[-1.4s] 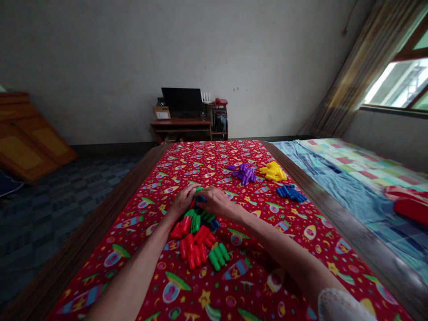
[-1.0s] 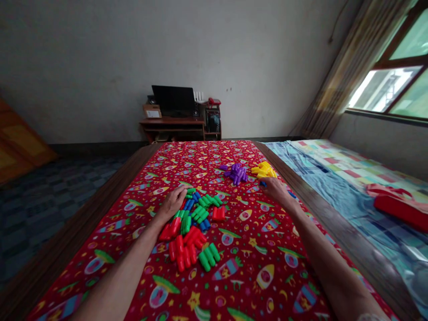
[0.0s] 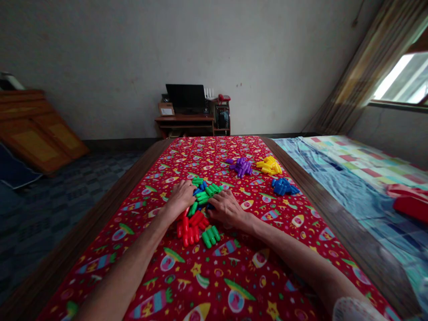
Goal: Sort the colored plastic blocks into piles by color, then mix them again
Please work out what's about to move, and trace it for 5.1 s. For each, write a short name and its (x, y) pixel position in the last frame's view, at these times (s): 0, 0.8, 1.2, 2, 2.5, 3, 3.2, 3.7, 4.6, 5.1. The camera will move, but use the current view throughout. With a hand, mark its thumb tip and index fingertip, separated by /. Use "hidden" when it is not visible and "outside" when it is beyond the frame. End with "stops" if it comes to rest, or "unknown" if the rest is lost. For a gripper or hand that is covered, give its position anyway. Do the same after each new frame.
blue plastic block: (197, 191) (222, 187) hidden hidden hidden hidden hidden hidden hidden hidden
blue plastic block: hidden hidden hidden (199, 194) (222, 190) (283, 175) (281, 182) hidden hidden hidden
blue plastic block: hidden hidden hidden hidden hidden hidden hidden (196, 182) (278, 183) hidden
left hand: (193, 194)/(196, 193) (220, 191)/(220, 183) (216, 190)/(217, 186) (201, 189)/(207, 186) (224, 184)/(218, 182) (195, 189)/(194, 191) (193, 203)/(195, 201) (201, 188)/(198, 185) (231, 210)/(234, 203) (209, 194)/(212, 185)
right hand: (208, 211)/(209, 205) (241, 182)/(236, 182) (271, 170)/(267, 170) (282, 171)/(280, 178) (241, 185)/(236, 183) (284, 174)/(283, 174) (285, 180)/(283, 179) (256, 177)/(253, 177) (281, 183)/(279, 184) (240, 190)/(236, 195)

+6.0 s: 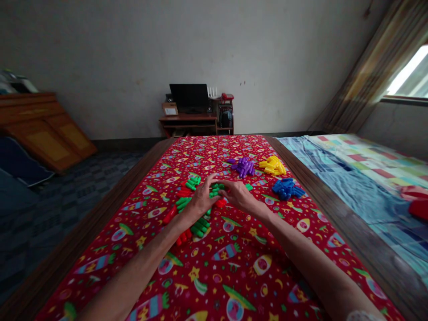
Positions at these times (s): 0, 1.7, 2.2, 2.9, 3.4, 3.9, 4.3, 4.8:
green plastic block: hidden (215, 191) (258, 195) (262, 203) (264, 209) stops
green plastic block: hidden hidden (195, 183) (219, 191) (250, 188) hidden hidden hidden
green plastic block: hidden hidden hidden (208, 211) (208, 200) (237, 182) (253, 185) hidden
red plastic block: hidden hidden hidden hidden hidden hidden (193, 188) (223, 191)
left hand: (222, 193)/(217, 175) (217, 189)/(215, 186) (194, 189)/(198, 180) (220, 200)/(216, 177) (206, 203)/(207, 199) (206, 189)/(205, 180) (193, 191)/(194, 187) (218, 189)/(219, 189)
right hand: (221, 191)/(216, 184) (218, 191)/(214, 188) (250, 185)/(246, 188) (222, 196)/(221, 197) (251, 177)/(248, 182) (244, 183)/(244, 188) (254, 176)/(257, 179) (229, 190)/(228, 193)

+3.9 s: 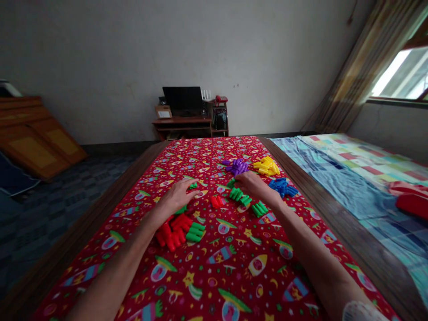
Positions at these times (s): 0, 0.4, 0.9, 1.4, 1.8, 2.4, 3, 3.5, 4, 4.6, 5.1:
green plastic block: (231, 184) (247, 186) hidden hidden hidden hidden hidden hidden hidden hidden hidden
green plastic block: (194, 185) (194, 185) (194, 185) (198, 187) (203, 187) (202, 189) (237, 182) (237, 185) hidden hidden hidden
green plastic block: (181, 210) (181, 210) (181, 210) (181, 210) (181, 210) (181, 210) (184, 204) (186, 202) (208, 196) (233, 186) hidden
green plastic block: hidden hidden hidden hidden hidden hidden hidden hidden hidden (197, 196) (235, 185)
red plastic block: hidden (188, 191) (217, 193) (243, 190) (243, 190) (213, 215) (211, 228) stops
left hand: (200, 191)/(199, 183) (187, 194)/(189, 190) (212, 192)/(213, 191) (195, 193)/(198, 185) (193, 189)/(197, 189) (200, 194)/(201, 193) (208, 197)/(208, 190) (187, 205)/(195, 198) (213, 196)/(213, 185) (201, 202)/(202, 189) (212, 195)/(214, 191)
right hand: (238, 185)/(238, 189) (248, 177)/(252, 180) (223, 192)/(222, 195) (245, 179)/(245, 183) (241, 184)/(236, 182) (218, 207)/(209, 199) (237, 188)/(240, 189) (242, 178)/(242, 181) (214, 203)/(208, 193) (228, 189)/(222, 180) (234, 185)/(239, 188)

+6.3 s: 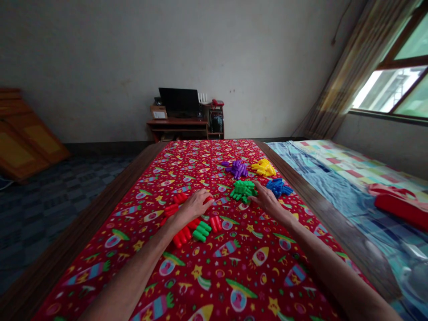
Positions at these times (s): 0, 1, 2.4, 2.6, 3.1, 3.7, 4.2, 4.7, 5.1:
green plastic block: (202, 231) (202, 231) (241, 194) (236, 192) stops
red plastic block: (209, 201) (206, 203) (206, 203) (206, 203) (206, 203) (225, 209) (241, 214) (276, 214) (279, 213)
red plastic block: (216, 224) (214, 222) (283, 217) stops
left hand: (212, 200)/(212, 201) (187, 183)/(187, 190) (182, 190)/(188, 192) stops
right hand: (252, 197)/(252, 180) (215, 230)/(210, 217) (232, 195)/(228, 195) (198, 251)/(196, 237) (252, 226)/(248, 228) (200, 215)/(193, 207) (245, 220)/(235, 214) (272, 207)/(265, 205) (189, 237)/(185, 220)

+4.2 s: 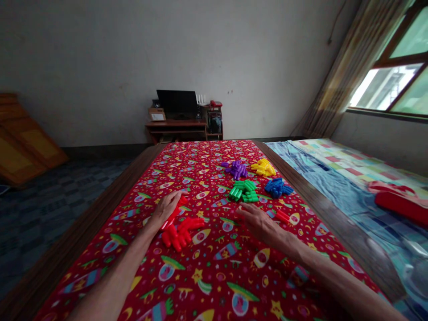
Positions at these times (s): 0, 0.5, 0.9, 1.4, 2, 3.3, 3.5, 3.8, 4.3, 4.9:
red plastic block: (241, 215) (277, 214) (279, 213) (279, 213) hidden hidden hidden hidden hidden hidden
red plastic block: (182, 238) (182, 238) (182, 230) (231, 216) hidden hidden hidden hidden hidden hidden
bunch of red plastic blocks: (171, 236) (171, 236) (171, 236) (171, 236) (171, 236) (171, 236) (171, 248) (191, 239) (278, 211) (277, 213)
right hand: (245, 221)/(235, 215) (273, 207)/(265, 205) (188, 240)/(184, 223) (231, 222)/(225, 220) (245, 213)/(239, 214) (214, 235)/(211, 229) (164, 270)/(163, 245) (192, 249)/(192, 241) (273, 205)/(271, 203) (277, 209)/(277, 207)

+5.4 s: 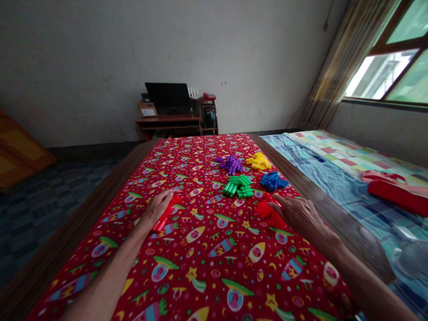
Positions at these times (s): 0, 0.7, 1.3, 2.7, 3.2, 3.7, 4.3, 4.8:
bunch of red plastic blocks: (276, 214) (277, 222) (273, 217) stops
red plastic block: (175, 200) (175, 200) (175, 200) (198, 207) hidden hidden (255, 203) (255, 203)
red plastic block: (160, 224) (160, 224) (160, 224) (160, 224) (160, 224) (181, 237) (216, 224) (244, 213)
left hand: (174, 193)/(179, 193) (173, 193)/(179, 193) (173, 193)/(178, 194) (202, 212)/(204, 198) (214, 206)/(211, 184) (193, 228)/(197, 217) (242, 212)/(242, 204) (243, 220)/(245, 209)
right hand: (271, 204)/(274, 201) (284, 230)/(284, 228) (280, 214)/(279, 210) (275, 206)/(274, 205) (220, 213)/(208, 207) unknown

